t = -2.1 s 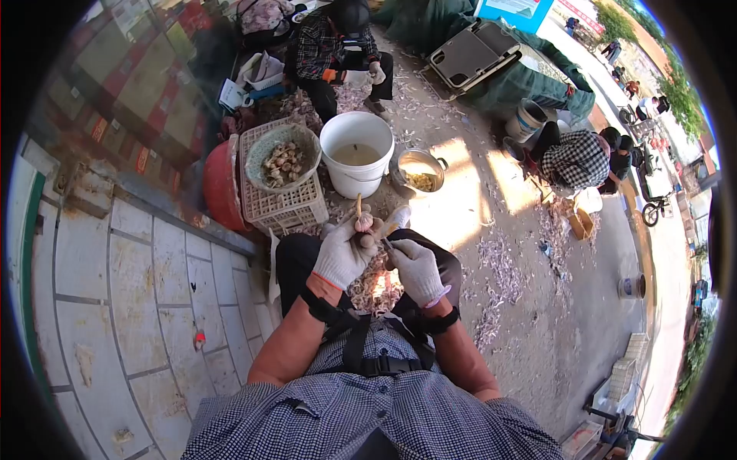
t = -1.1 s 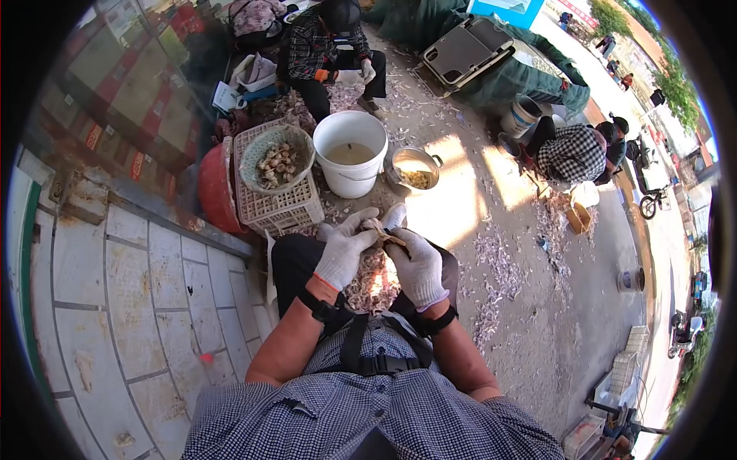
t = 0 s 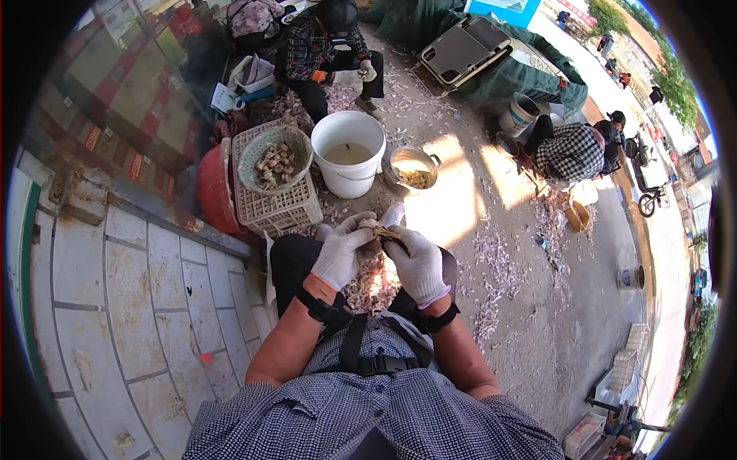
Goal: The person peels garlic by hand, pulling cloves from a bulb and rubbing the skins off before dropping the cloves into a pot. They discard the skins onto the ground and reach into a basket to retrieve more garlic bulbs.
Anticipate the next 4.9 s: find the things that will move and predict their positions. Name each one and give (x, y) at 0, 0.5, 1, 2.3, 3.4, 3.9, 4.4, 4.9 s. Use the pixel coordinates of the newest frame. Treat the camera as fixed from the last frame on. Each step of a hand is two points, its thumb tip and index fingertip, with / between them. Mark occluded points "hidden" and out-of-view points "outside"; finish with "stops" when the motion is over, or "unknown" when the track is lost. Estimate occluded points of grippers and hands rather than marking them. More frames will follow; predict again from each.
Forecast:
left hand: (368, 228)/(372, 218) (369, 231)/(373, 222) (361, 231)/(370, 219) (377, 248)/(379, 248) (369, 235)/(375, 223) (367, 231)/(375, 225) (362, 229)/(368, 216) (371, 235)/(378, 228)

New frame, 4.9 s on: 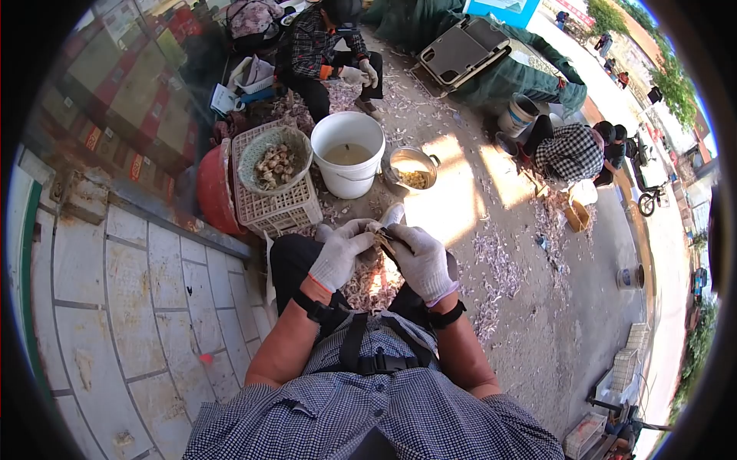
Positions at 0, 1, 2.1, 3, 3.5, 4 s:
left hand: (371, 234)/(377, 228) (358, 222)/(368, 221) (346, 220)/(358, 219) (362, 231)/(367, 213) (370, 237)/(372, 220) (368, 242)/(376, 223)

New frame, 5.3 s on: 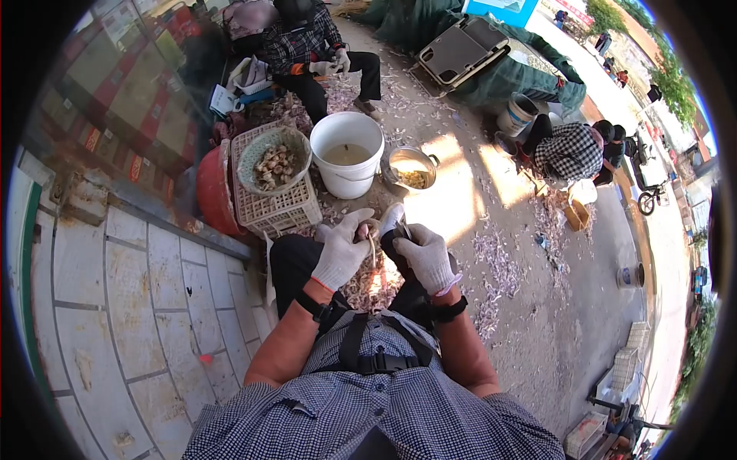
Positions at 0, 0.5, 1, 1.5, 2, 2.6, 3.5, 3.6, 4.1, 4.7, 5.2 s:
garlic bulb with stalk: (368, 231) (370, 236) (371, 237) (375, 243) (380, 246) (373, 236) (373, 236) (371, 235) (373, 236) (364, 240) (365, 242)
small dark knife: (403, 229) (396, 232) (391, 236) (390, 239) (397, 234) (403, 226) (404, 227) (401, 229) (396, 235) (398, 236) (403, 231)
left hand: (369, 240)/(371, 214) (379, 245)/(379, 223) (375, 241)/(377, 225) (377, 250)/(380, 233) (384, 255)/(387, 238) (381, 244)/(384, 228) (380, 241)/(383, 230) (377, 239)/(382, 229) (379, 241)/(383, 231) (378, 238)/(378, 235) (380, 238)/(381, 238)
right hand: (398, 243)/(395, 239) (388, 242)/(389, 236) (382, 246)/(387, 234) (384, 247)/(388, 241) (395, 241)/(390, 241) (393, 232)/(391, 233) (393, 235)/(386, 231) (388, 238)/(385, 233) (386, 241)/(384, 236) (383, 243)/(378, 238) (390, 239)/(384, 236)

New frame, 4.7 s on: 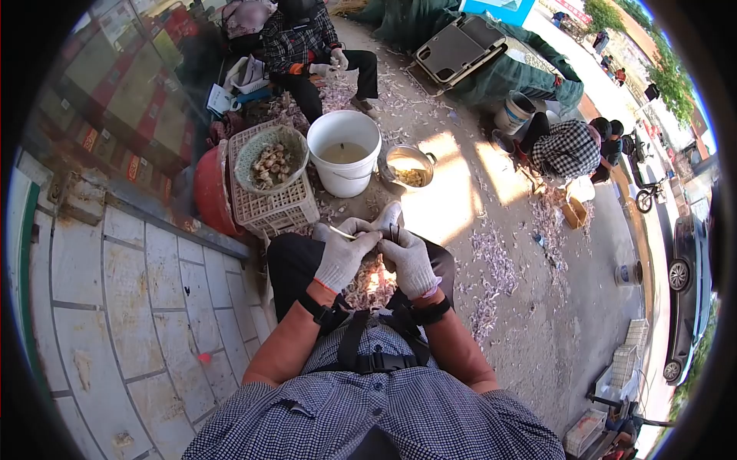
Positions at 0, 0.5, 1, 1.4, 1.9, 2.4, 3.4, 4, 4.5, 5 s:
small dark knife: (395, 233) (400, 228) (392, 232) (378, 234) (377, 236) (375, 239) stops
right hand: (380, 240)/(375, 235) (387, 236)/(381, 233) (385, 237)/(387, 234) (387, 239)/(383, 233) (382, 244)/(380, 238) (381, 248)/(378, 240) (381, 248)/(379, 241) (379, 255)/(377, 250) (378, 249)/(377, 242) (380, 252)/(381, 241)

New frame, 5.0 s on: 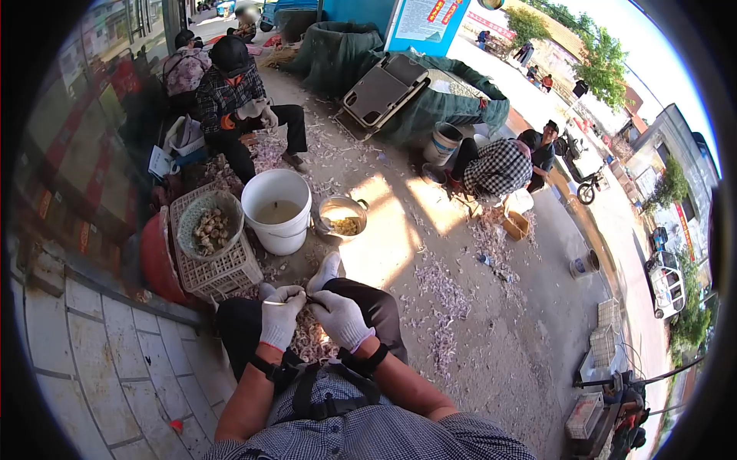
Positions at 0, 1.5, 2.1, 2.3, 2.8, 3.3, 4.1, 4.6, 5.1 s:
small dark knife: (311, 299) (320, 287) (329, 280) (324, 284) (327, 281) (323, 285) (324, 291) (321, 291) (330, 285)
right hand: (315, 308)/(315, 297) (317, 294)/(317, 285) (322, 288)/(320, 280) (318, 292)/(318, 281) (319, 292)/(316, 286) (317, 294)/(314, 290) (317, 298)/(319, 291) (313, 300)/(314, 300) (320, 293)/(315, 290)

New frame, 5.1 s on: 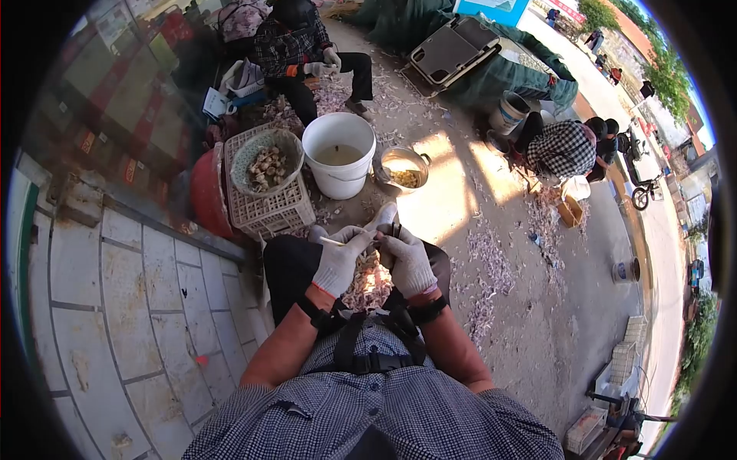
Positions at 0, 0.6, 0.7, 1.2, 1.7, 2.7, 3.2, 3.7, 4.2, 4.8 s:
garlic bulb with stalk: (352, 244) (353, 243) (353, 241) (352, 245) (352, 245) (336, 238) (347, 242) (347, 244) stops
small dark knife: (395, 229) (393, 226) (390, 229) (386, 233) (383, 235) (374, 235) (374, 240) (374, 242) stops
left hand: (369, 235)/(373, 239) (372, 235)/(374, 237) (371, 235)/(375, 235) (372, 238)/(377, 232) (370, 240)/(374, 239) (349, 225)/(356, 224) (364, 236)/(364, 231) (364, 244)/(367, 241) (351, 228)/(360, 233) (359, 232)/(361, 239)
right hand: (384, 236)/(378, 233) (385, 232)/(384, 228) (385, 232)/(383, 231) (377, 239)/(375, 236) (377, 245)/(376, 238) (382, 245)/(376, 234) (380, 250)/(376, 239) stops

